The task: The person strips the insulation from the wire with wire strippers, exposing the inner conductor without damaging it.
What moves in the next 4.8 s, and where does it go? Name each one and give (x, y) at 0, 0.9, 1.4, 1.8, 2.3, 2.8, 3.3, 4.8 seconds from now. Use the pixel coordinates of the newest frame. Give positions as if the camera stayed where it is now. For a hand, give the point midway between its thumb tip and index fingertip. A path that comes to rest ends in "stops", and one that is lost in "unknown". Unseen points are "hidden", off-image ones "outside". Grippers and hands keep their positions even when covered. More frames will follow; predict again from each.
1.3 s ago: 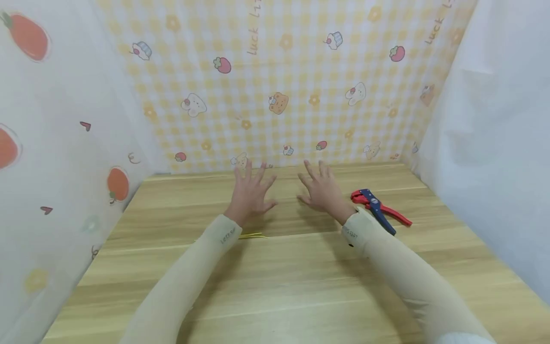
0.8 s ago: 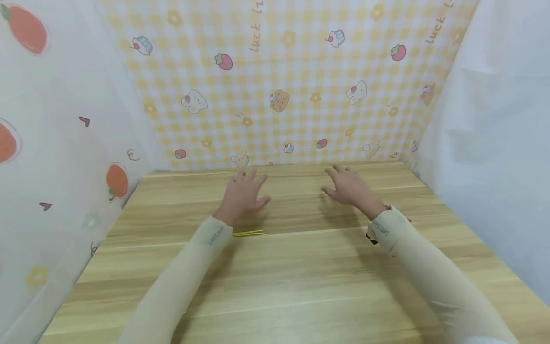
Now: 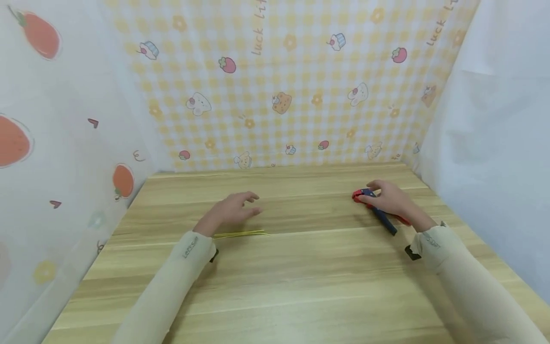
red and blue wire stripper: (373, 203) (373, 203) (373, 204) (372, 205) (372, 205) (368, 203) (361, 199) (329, 194)
thin yellow wire: (237, 232) (237, 232) (240, 233) (241, 232) (251, 227) (254, 224) (258, 218) (275, 202)
left hand: (255, 205) (250, 232) (246, 233) (246, 232) (247, 229) (249, 226) (255, 221) (274, 207)
right hand: (360, 191) (377, 211) (378, 214) (378, 214) (379, 210) (375, 209) (365, 205) (322, 210)

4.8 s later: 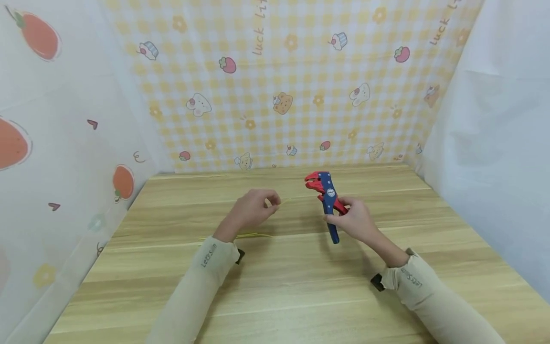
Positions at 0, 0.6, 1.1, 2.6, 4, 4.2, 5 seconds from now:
red and blue wire stripper: (331, 198) (337, 198) (325, 206) (322, 210) (319, 211) stops
thin yellow wire: (276, 205) (277, 206) (280, 201) (280, 193) (287, 195) stops
left hand: (274, 209) (274, 210) (275, 206) (276, 196) (283, 198) stops
right hand: (324, 212) (319, 208) (315, 221) (310, 228) stops

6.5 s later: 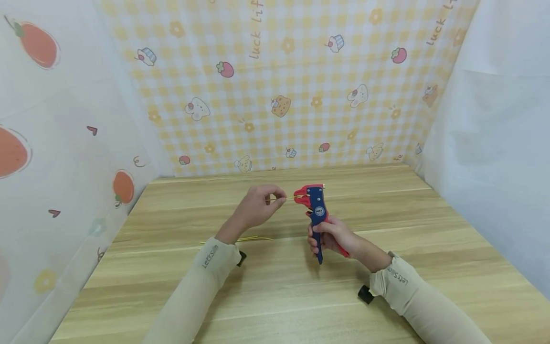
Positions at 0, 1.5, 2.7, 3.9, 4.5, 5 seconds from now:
thin yellow wire: (285, 199) (287, 198) (286, 200) (282, 196) (274, 200) (267, 203)
left hand: (282, 201) (283, 201) (283, 201) (277, 199) (269, 203) (261, 206)

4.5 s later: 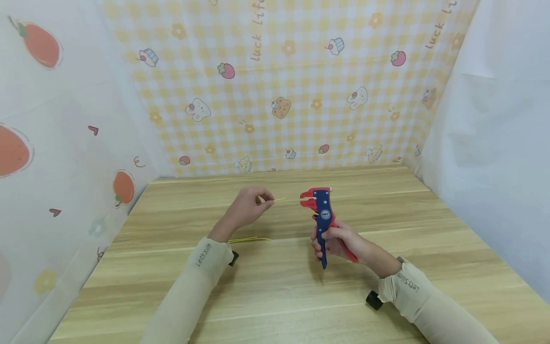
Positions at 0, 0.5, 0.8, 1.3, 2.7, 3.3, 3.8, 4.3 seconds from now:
red and blue wire stripper: (325, 218) (322, 220) (320, 220) (319, 222) stops
thin yellow wire: (274, 201) (267, 204) (264, 206) (262, 209) (259, 213) stops
left hand: (269, 203) (261, 206) (259, 209) (256, 213) (251, 216) (249, 218) (252, 218) (248, 230)

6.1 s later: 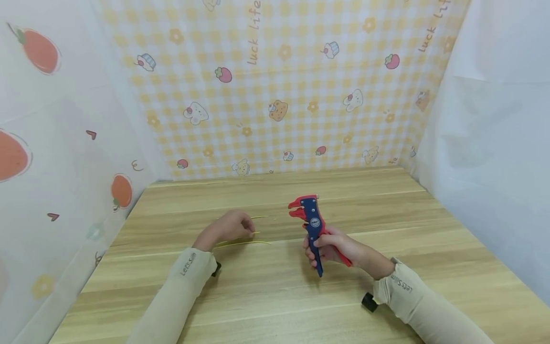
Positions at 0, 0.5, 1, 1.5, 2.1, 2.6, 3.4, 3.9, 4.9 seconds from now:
thin yellow wire: hidden (256, 227) (260, 223) (266, 218) (270, 214) (277, 213) (282, 213) stops

